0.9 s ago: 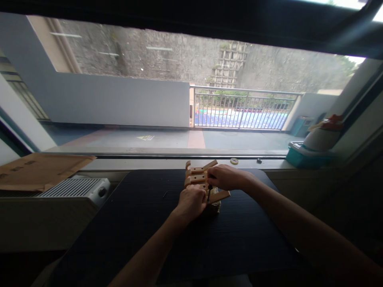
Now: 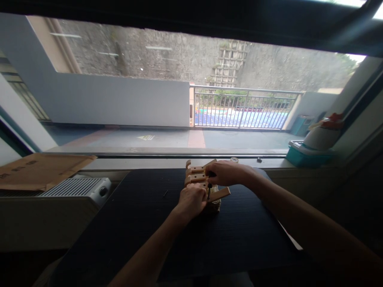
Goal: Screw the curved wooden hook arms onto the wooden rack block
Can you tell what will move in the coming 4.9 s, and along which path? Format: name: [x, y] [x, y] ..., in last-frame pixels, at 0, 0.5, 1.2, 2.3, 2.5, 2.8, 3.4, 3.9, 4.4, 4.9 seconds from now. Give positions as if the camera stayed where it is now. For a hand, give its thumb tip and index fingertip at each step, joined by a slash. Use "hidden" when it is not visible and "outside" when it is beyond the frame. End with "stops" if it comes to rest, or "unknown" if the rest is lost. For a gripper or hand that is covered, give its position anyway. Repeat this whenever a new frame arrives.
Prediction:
right hand: [210, 181]/[210, 182] [208, 179]/[211, 180] [215, 186]/[219, 189] [217, 188]/[216, 191] [214, 189]/[215, 193] [216, 189]/[214, 192] [215, 182]/[215, 183] stops

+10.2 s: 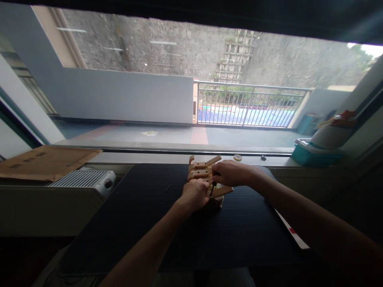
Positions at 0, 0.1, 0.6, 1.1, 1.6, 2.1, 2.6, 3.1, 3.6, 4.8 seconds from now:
left hand: [210, 194]/[207, 193] [211, 194]/[208, 192] [211, 194]/[208, 193] [211, 193]/[208, 193] [210, 193]/[208, 192] [210, 195]/[208, 194] [199, 197]/[198, 179] [198, 199]/[195, 186] stops

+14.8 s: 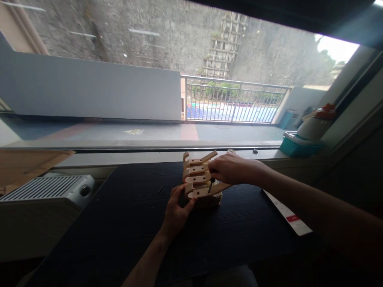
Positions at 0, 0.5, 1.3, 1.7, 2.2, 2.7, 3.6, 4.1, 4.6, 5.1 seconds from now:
right hand: [212, 175]/[217, 178] [215, 175]/[216, 177] [213, 175]/[215, 178] [212, 174]/[215, 175] [210, 172]/[215, 177] [206, 173]/[209, 176] [210, 171]/[214, 175] stops

